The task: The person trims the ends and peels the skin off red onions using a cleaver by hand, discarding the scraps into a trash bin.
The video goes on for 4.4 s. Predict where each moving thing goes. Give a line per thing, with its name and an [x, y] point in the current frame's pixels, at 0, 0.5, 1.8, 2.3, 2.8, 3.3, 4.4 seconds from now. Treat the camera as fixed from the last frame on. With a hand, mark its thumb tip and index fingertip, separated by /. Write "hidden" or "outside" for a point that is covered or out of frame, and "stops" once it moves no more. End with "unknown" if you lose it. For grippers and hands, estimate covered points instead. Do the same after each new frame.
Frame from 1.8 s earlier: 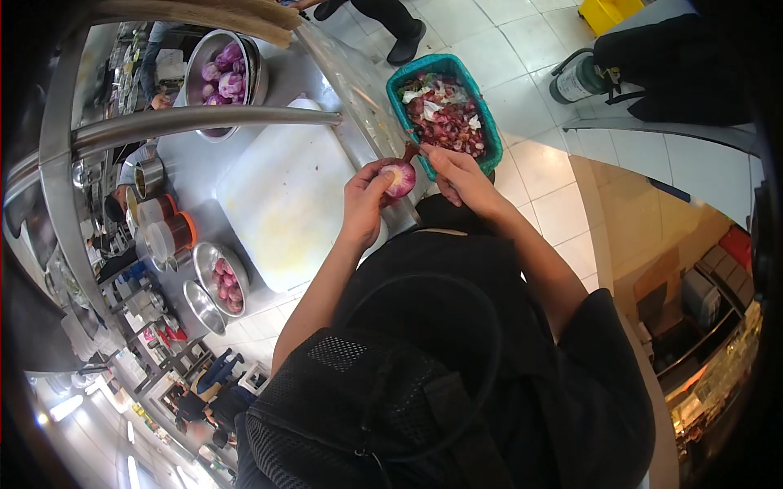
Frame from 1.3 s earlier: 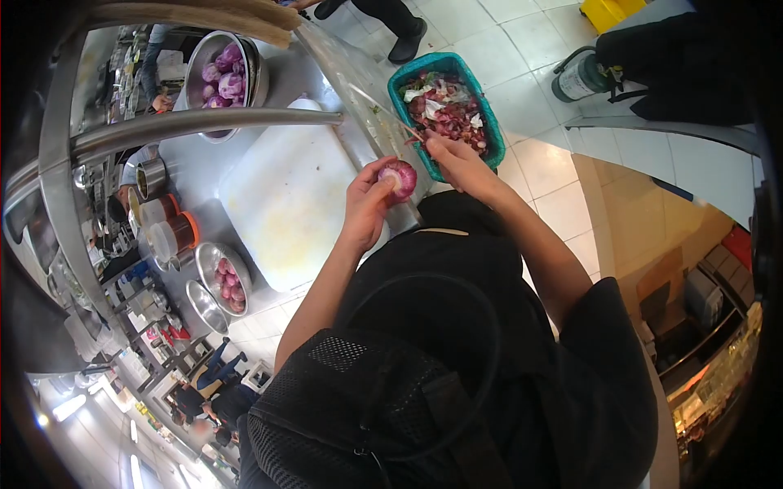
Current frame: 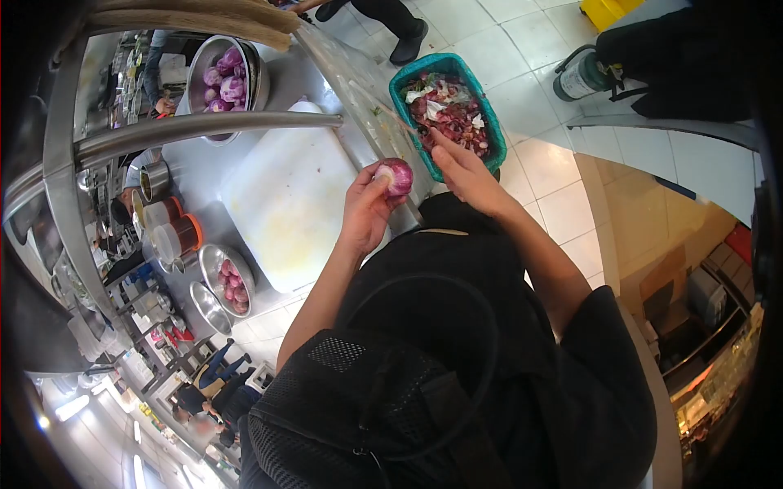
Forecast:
steel cleaver: [391, 116] [364, 183] [364, 167] [395, 122] [367, 183] [406, 134] [409, 121]
red onion: [394, 177] [393, 166] hidden [404, 183] [396, 167] [400, 183] [363, 198]
left hand: [382, 173]/[390, 158] [388, 174]/[389, 159] [397, 180]/[395, 164] [404, 190]/[396, 161] [390, 176]/[388, 160] [398, 184]/[395, 161] [338, 199]/[357, 173]
right hand: [435, 146]/[429, 135] [407, 209]/[419, 149] [414, 192]/[417, 155] [441, 143]/[427, 156] [411, 208]/[419, 149] [441, 153]/[421, 164] [436, 147]/[439, 136]

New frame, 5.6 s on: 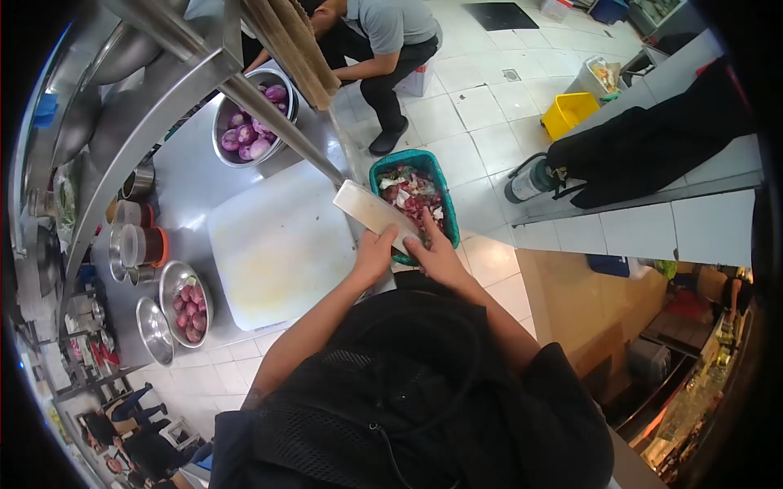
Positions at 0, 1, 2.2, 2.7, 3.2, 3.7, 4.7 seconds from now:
steel cleaver: [379, 216] [361, 223] [335, 244] [339, 241] [322, 246] [302, 238] [313, 235]
red onion: hidden hidden [184, 268] [314, 260] stops
left hand: [392, 220]/[398, 223] [369, 227]/[372, 233] [193, 267]/[177, 257] [325, 268]/[311, 248] [323, 256]/[309, 247] [321, 256]/[308, 250] [318, 262]/[302, 246]
right hand: [409, 236]/[427, 203] [422, 209]/[434, 220] [365, 282]/[364, 266] [365, 281]/[364, 261] [350, 282]/[348, 271] [326, 269]/[326, 255] [344, 269]/[339, 243]

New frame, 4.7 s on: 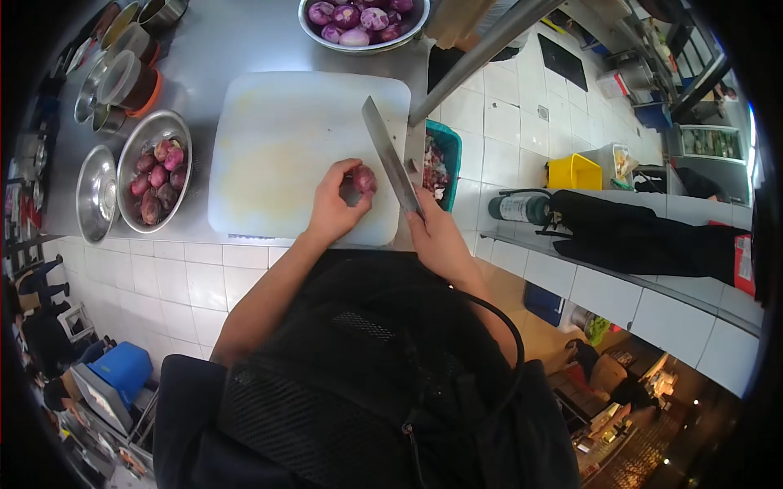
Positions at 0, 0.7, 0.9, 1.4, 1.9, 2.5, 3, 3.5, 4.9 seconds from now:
steel cleaver: [391, 159] [386, 170] [385, 168] [364, 144] [383, 156] [430, 176] [472, 180] [489, 182] [457, 175]
red onion: [362, 180] [364, 177] [364, 178] [363, 177] [361, 169] [357, 177] [420, 186] [452, 187] hidden
left hand: [368, 189]/[361, 163] [367, 186]/[362, 163] [367, 186]/[362, 163] [363, 184]/[360, 161] [359, 171]/[357, 149] [348, 174]/[350, 160] [419, 187]/[417, 163] [455, 191]/[449, 171] [463, 175]/[461, 175]
right hand: [412, 210]/[413, 181] [411, 218]/[407, 194] [411, 219]/[407, 198] [381, 191]/[382, 161] [401, 201]/[403, 177] [445, 219]/[446, 197] [473, 228]/[481, 201] [499, 215]/[490, 191] [478, 215]/[485, 181]

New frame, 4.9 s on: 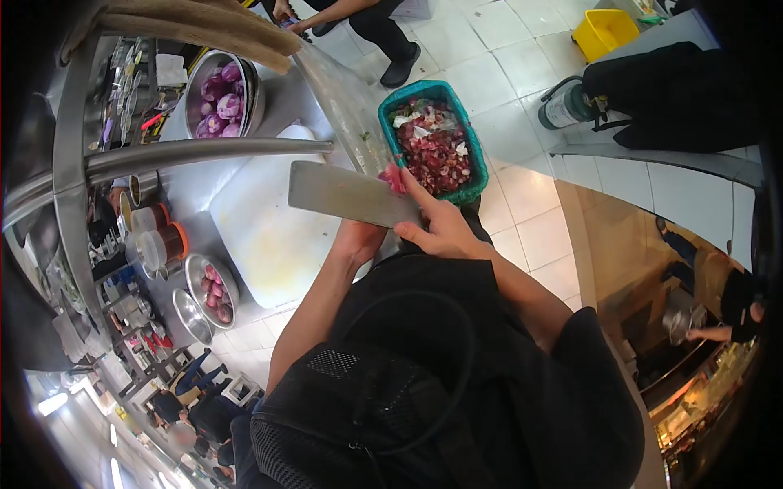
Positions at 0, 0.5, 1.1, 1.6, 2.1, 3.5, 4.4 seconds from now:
steel cleaver: [355, 198] [399, 164] [390, 141] [379, 148] [359, 174] [356, 174] [393, 124]
left hand: [370, 186]/[387, 174] [379, 188]/[393, 180] [379, 199]/[392, 181] [383, 191]/[384, 169] [391, 191]/[379, 164] [376, 180]/[384, 170] [368, 184]/[385, 174]
right hand: [399, 226]/[411, 165] [426, 190]/[408, 179] [424, 171]/[417, 167] [416, 186]/[420, 166] [404, 208]/[409, 170] [399, 209]/[408, 165] [428, 161]/[416, 151]

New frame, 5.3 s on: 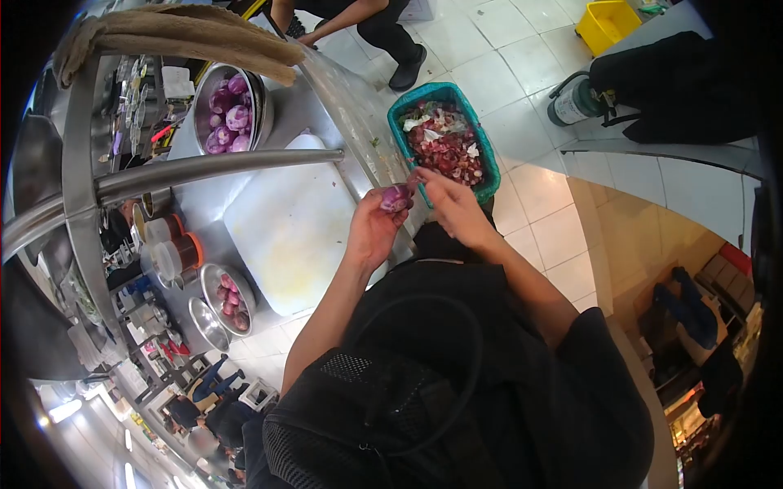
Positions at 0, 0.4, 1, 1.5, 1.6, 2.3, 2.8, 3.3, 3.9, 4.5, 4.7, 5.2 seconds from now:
steel cleaver: [391, 142] [397, 147] [352, 176] [348, 202] [346, 204] [347, 189] [341, 200] [411, 151] [364, 180] [403, 139] [389, 132] [403, 142]
red onion: [395, 198] [389, 191] [366, 205] [343, 215] [345, 214] [350, 227] [372, 200] [388, 198] [395, 192] [402, 187] [398, 189] [392, 191]
left hand: [375, 192]/[391, 183] [380, 190]/[385, 175] [372, 214]/[359, 194] [343, 224]/[337, 205] [345, 224]/[339, 205] [359, 237]/[353, 205] [383, 215]/[373, 190] [391, 204]/[387, 177] [398, 194]/[390, 170] [399, 192]/[395, 174] [395, 194]/[394, 172] [390, 190]/[390, 173]
right hand: [425, 190]/[419, 168] [432, 184]/[423, 166] [389, 212]/[380, 201] [372, 228]/[360, 243] [368, 233]/[359, 245] [365, 228]/[370, 205] [381, 240]/[399, 193] [441, 173]/[421, 171] [411, 210]/[419, 159] [434, 164]/[414, 171] [436, 162]/[421, 161] [440, 166]/[418, 169]

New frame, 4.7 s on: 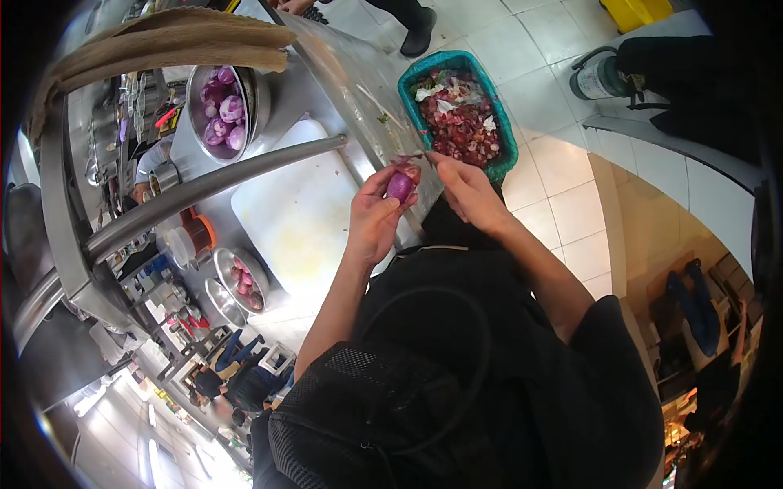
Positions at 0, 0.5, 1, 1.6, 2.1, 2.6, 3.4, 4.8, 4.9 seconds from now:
steel cleaver: [391, 121] [407, 133] [391, 132] [356, 221] [317, 247] [291, 262] [313, 224] [311, 208] [313, 209]
red onion: [403, 185] [396, 186] [377, 190] hidden hidden hidden hidden hidden hidden
red onion: hidden hidden hidden hidden hidden hidden [324, 232] [299, 244] [302, 242]
left hand: [398, 192]/[399, 164] [393, 186]/[394, 166] [352, 184]/[383, 171] [171, 185]/[176, 167] [239, 246]/[236, 236] [235, 258]/[230, 255] [334, 237]/[319, 223] [310, 253]/[297, 243] [313, 251]/[297, 240]
right hand: [442, 158]/[429, 150] [448, 162]/[424, 160] [434, 163]/[441, 138] [398, 251]/[410, 189] [353, 276]/[337, 247] [325, 289]/[314, 260] [341, 269]/[339, 237] [339, 247]/[338, 221] [339, 245]/[338, 219]

